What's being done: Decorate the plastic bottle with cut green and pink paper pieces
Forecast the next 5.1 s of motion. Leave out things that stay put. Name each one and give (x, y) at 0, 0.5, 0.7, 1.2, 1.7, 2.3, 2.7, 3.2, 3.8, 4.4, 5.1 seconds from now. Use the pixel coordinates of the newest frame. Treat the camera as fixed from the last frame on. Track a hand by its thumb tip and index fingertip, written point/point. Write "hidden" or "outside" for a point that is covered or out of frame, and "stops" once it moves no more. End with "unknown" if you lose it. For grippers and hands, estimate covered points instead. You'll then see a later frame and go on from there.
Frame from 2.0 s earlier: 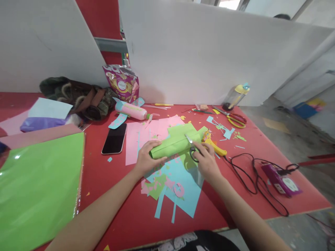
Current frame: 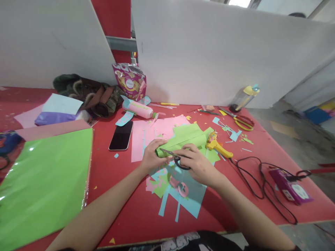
plastic bottle wrapped in green paper: (181, 143) (180, 144) (180, 145) (180, 145) (175, 140) (169, 150) (170, 156) (175, 153) (177, 152) (177, 150) (172, 150)
black-handled scissors: (176, 158) (194, 149) (204, 146) (210, 145) (210, 143) (193, 141) stops
left hand: (171, 155)/(168, 143) (171, 155)/(168, 143) (171, 155)/(167, 142) (171, 155)/(167, 142) (163, 148)/(158, 136) (153, 154)/(152, 141) (151, 157)/(152, 146) (155, 155)/(156, 141) (154, 152)/(145, 146) (153, 147)/(151, 140) (156, 155)/(149, 140)
right hand: (189, 160)/(179, 168) (202, 153)/(197, 160) (208, 152)/(203, 155) (213, 150)/(206, 151) (211, 152)/(204, 149) (195, 154)/(200, 151) (200, 164)/(199, 146) (202, 159)/(203, 146) (202, 158)/(204, 145) (201, 158)/(207, 146) (215, 148)/(213, 143)

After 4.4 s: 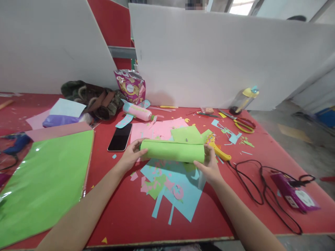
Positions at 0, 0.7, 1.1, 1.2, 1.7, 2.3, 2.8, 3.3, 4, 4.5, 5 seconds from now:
plastic bottle wrapped in green paper: (172, 151) (167, 151) (166, 148) (166, 148) (164, 145) (163, 145) stops
black-handled scissors: (186, 141) (186, 141) (186, 141) (186, 141) (186, 141) (186, 141) (186, 141) (186, 141) (186, 141) (187, 157) (202, 159)
yellow hot glue gun: (217, 150) (213, 145) (213, 148) (213, 148) (214, 143) (213, 143) (213, 143) (214, 143) (207, 150) (210, 154) (210, 154)
left hand: (148, 148)/(147, 141) (151, 156)/(146, 142) (151, 154)/(144, 144) (151, 155)/(144, 143) (149, 152)/(141, 141) (149, 153)/(142, 142) (149, 153)/(142, 143) (149, 153)/(142, 143) (147, 150)/(142, 140) stops
right hand: (194, 159)/(202, 147) (211, 150)/(210, 145) (216, 158)/(216, 148) (218, 158)/(217, 148) (208, 156)/(204, 151) (204, 152)/(203, 156) (203, 152)/(204, 158) (205, 152)/(206, 157) (211, 152)/(209, 144) (189, 158)/(189, 156) (208, 163)/(208, 159)

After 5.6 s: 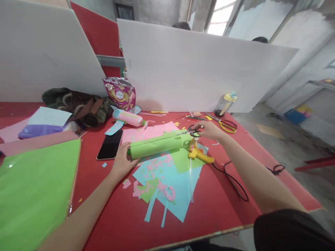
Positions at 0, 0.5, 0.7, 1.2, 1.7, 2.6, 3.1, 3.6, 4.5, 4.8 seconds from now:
black-handled scissors: (191, 132) (189, 132) (189, 132) (188, 133) (187, 135) (184, 146) (179, 147) (171, 150) (164, 171) (162, 173)
left hand: (138, 155)/(133, 145) (138, 155)/(134, 146) (138, 155)/(134, 146) (138, 155)/(134, 145) (138, 155)/(134, 146) (138, 155)/(134, 145) (138, 155)/(133, 145) (138, 155)/(134, 145) (141, 157)/(137, 150) (137, 157)/(140, 155)
right hand: (198, 133)/(192, 130) (195, 134)/(190, 132) (195, 135)/(190, 133) (194, 136)/(190, 134) (193, 137)/(190, 136) (187, 152)/(185, 147) (182, 153)/(181, 151) (173, 156)/(173, 154) (168, 171)/(167, 167) (157, 166)/(158, 151)

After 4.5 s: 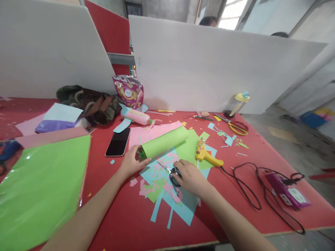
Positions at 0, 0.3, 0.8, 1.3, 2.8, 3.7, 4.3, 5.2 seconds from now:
plastic bottle wrapped in green paper: (163, 143) (166, 145) (167, 146) (169, 146) (172, 144) (172, 137) (174, 134) (174, 135)
left hand: (149, 157)/(144, 149) (145, 156)/(147, 155) (152, 160)/(150, 159) (151, 160)/(149, 156) (152, 161)/(148, 156) (153, 162)/(151, 152) (150, 160)/(152, 154) (158, 182)/(161, 178)
right hand: (175, 173)/(174, 169) (164, 167)/(165, 152) (159, 163)/(161, 151) (157, 163)/(153, 147) (168, 154)/(155, 145) (171, 144)/(157, 142) (182, 142)/(165, 139) (176, 174)/(172, 171)

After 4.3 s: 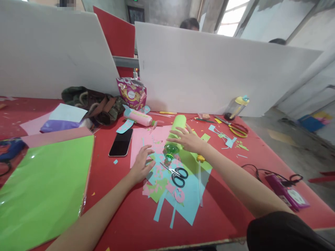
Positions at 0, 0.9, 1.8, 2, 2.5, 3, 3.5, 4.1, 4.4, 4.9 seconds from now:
yellow hot glue gun: (200, 158) (200, 158) (220, 145) stops
green paper sheet: (191, 158) (191, 158) (191, 158) (191, 158) (191, 158) (191, 158) (193, 154) (216, 142) (228, 154) (224, 155)
left hand: (154, 160)/(155, 154) (161, 182)/(164, 178) (160, 170)/(159, 174) (159, 169)/(158, 173) (160, 170)/(158, 173) (159, 170)/(158, 172) (158, 169)/(157, 172) (158, 168)/(158, 170) (161, 154)/(158, 149) (184, 146)/(173, 137)
right hand: (184, 143)/(167, 140) (178, 175)/(175, 172) (209, 154)/(208, 150) (193, 158)/(201, 149) (191, 160)/(197, 150) unknown

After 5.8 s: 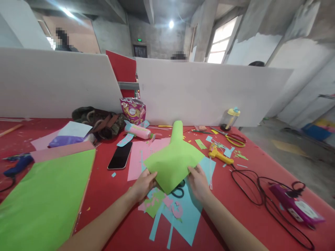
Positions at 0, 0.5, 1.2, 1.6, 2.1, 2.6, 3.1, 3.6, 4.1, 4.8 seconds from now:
green paper sheet: (173, 163) (170, 163) (161, 171) (161, 175) (162, 177) (164, 177) (164, 177) (165, 177) (165, 177) (166, 181)
right hand: (187, 166)/(190, 162) (182, 170)/(180, 159) (178, 188)/(162, 183) (170, 172)/(175, 158) (166, 177)/(170, 167) (168, 178)/(170, 167) (169, 179)/(170, 167) (169, 179)/(170, 167) (169, 178)/(171, 168) (177, 167)/(184, 174)

